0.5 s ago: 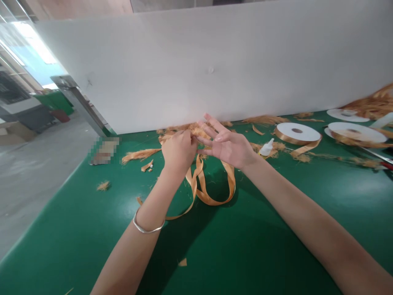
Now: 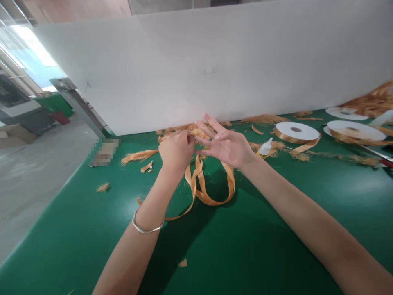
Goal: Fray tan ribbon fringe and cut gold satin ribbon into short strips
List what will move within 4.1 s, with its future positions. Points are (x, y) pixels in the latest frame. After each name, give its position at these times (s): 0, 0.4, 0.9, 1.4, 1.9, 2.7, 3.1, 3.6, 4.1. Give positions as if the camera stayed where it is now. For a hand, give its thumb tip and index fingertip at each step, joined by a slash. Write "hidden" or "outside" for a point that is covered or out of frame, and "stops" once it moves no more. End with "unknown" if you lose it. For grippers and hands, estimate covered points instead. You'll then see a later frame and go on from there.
left hand: (188, 138)/(189, 141) (188, 137)/(189, 139) (189, 141)/(190, 144) (192, 139)/(193, 142) (199, 143)/(198, 146) (158, 132)/(162, 137) (193, 142)/(194, 148) (181, 159)/(180, 158) (170, 159)/(165, 156)
right hand: (214, 139)/(203, 112) (218, 128)/(202, 112) (219, 121)/(204, 112) (215, 124)/(205, 120) (212, 129)/(202, 119) (216, 132)/(211, 132) (200, 153)/(197, 133) (217, 129)/(220, 116) (229, 122)/(229, 123)

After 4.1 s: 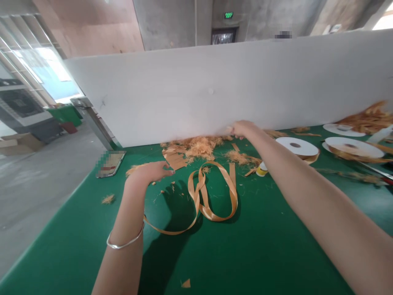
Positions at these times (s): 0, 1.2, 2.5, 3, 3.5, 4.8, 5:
red and yellow scissors: (383, 175) (383, 175) (383, 175) (341, 175) (310, 175) (226, 187) (225, 187)
left hand: (176, 172)/(171, 169) (190, 212)/(191, 218) (196, 183)/(199, 170) (195, 177)/(196, 161) (186, 175)/(183, 173) (190, 188)/(195, 177) (191, 189)/(194, 178)
right hand: (231, 137)/(231, 137) (197, 193)/(198, 193) unknown

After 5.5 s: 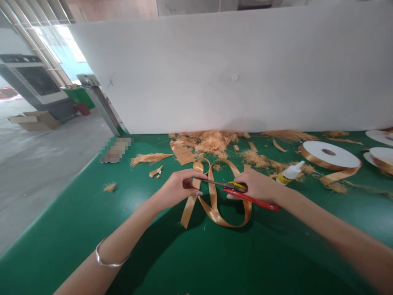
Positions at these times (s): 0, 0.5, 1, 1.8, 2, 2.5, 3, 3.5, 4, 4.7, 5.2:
red and yellow scissors: (236, 189) (234, 188) (247, 194) (201, 157) (198, 156) (202, 152) (199, 154) (195, 161) (194, 162) (190, 166) (209, 157)
left hand: (202, 193)/(207, 180) (201, 195)/(207, 181) (190, 183)/(192, 178) (198, 203)/(205, 208) (193, 210)/(201, 209) (179, 197)/(182, 200) (190, 199)/(180, 191) (189, 211)/(181, 204) (187, 207)/(179, 205) (190, 185)/(188, 182) (188, 185)/(189, 182)
right hand: (227, 196)/(244, 195) (233, 191)/(246, 196) (237, 199)/(248, 201) (190, 172)/(198, 166) (190, 170)/(197, 165) (193, 168)/(202, 164) (191, 173)/(199, 166) (189, 177)/(197, 171) (188, 180)/(197, 172) (193, 178)/(195, 174) (207, 167)/(217, 170)

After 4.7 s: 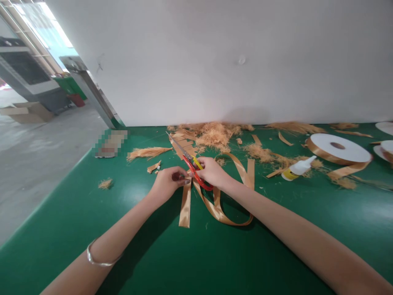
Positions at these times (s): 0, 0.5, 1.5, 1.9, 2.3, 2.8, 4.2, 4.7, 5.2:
red and yellow scissors: (190, 162) (214, 154) (231, 179) (224, 181) (221, 181) (218, 180) (220, 181) (250, 180) (222, 155)
left hand: (190, 181)/(187, 178) (188, 182)/(189, 178) (188, 181)/(189, 175) (188, 182)/(189, 175) (188, 181)/(189, 174) (188, 182)/(190, 173) (188, 181)/(190, 174) (190, 170)/(190, 167) (207, 196)/(209, 197)
right hand: (194, 174)/(196, 170) (208, 163)/(220, 166) (226, 191)/(243, 185) (221, 190)/(238, 185) (216, 189)/(233, 185) (220, 183)/(231, 186) (224, 182)/(234, 186) (237, 186)/(251, 188) (208, 169)/(214, 170)

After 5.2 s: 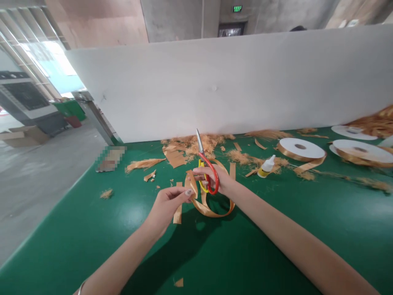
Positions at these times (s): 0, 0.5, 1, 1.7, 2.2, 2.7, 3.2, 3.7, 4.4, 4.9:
red and yellow scissors: (203, 161) (199, 168) (202, 158) (201, 167) (210, 168) (224, 173) (224, 174) (223, 180) (220, 191) (220, 190)
left hand: (191, 191)/(193, 192) (186, 188)/(189, 186) (175, 169)/(178, 161) (192, 177)/(185, 180) (186, 176)/(185, 172) (185, 183)/(190, 178) (183, 182)/(189, 178) (183, 181)/(187, 177) (185, 187)/(192, 181) (190, 190)/(197, 184)
right hand: (192, 172)/(198, 173) (196, 182)/(202, 178) (196, 178)/(205, 175) (187, 179)/(198, 179) (201, 178)/(216, 174) (216, 184)/(231, 178) (229, 176)/(231, 176) (219, 184)/(232, 185) (217, 194)/(230, 195) (219, 195)/(231, 196)

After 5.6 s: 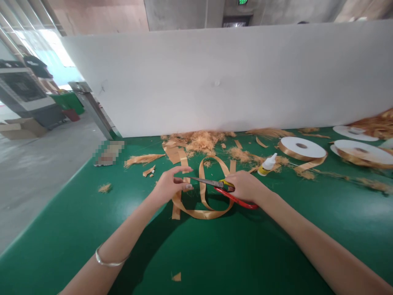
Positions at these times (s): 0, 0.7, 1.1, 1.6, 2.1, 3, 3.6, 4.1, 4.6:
long gold satin ribbon: (204, 213) (206, 220) (207, 220) (204, 214) (202, 212) (203, 214) (203, 214) (205, 220) (205, 222)
red and yellow scissors: (221, 186) (203, 170) (208, 156) (224, 171) (225, 176) (220, 187) (221, 187) (226, 179) (199, 169)
left hand: (192, 186)/(192, 170) (205, 193)/(195, 180) (202, 193)/(198, 188) (191, 179)/(190, 171) (187, 177)/(189, 176) (193, 184)/(196, 179) (194, 185)/(197, 180) (196, 182)/(191, 166) (203, 189)/(192, 171)
right hand: (223, 189)/(234, 192) (196, 193)/(208, 182) (202, 167)/(213, 165) (221, 177)/(231, 175) (220, 182)/(234, 181) (215, 193)/(233, 192) (221, 189)/(233, 194) (231, 180)/(238, 186) (193, 187)/(203, 180)

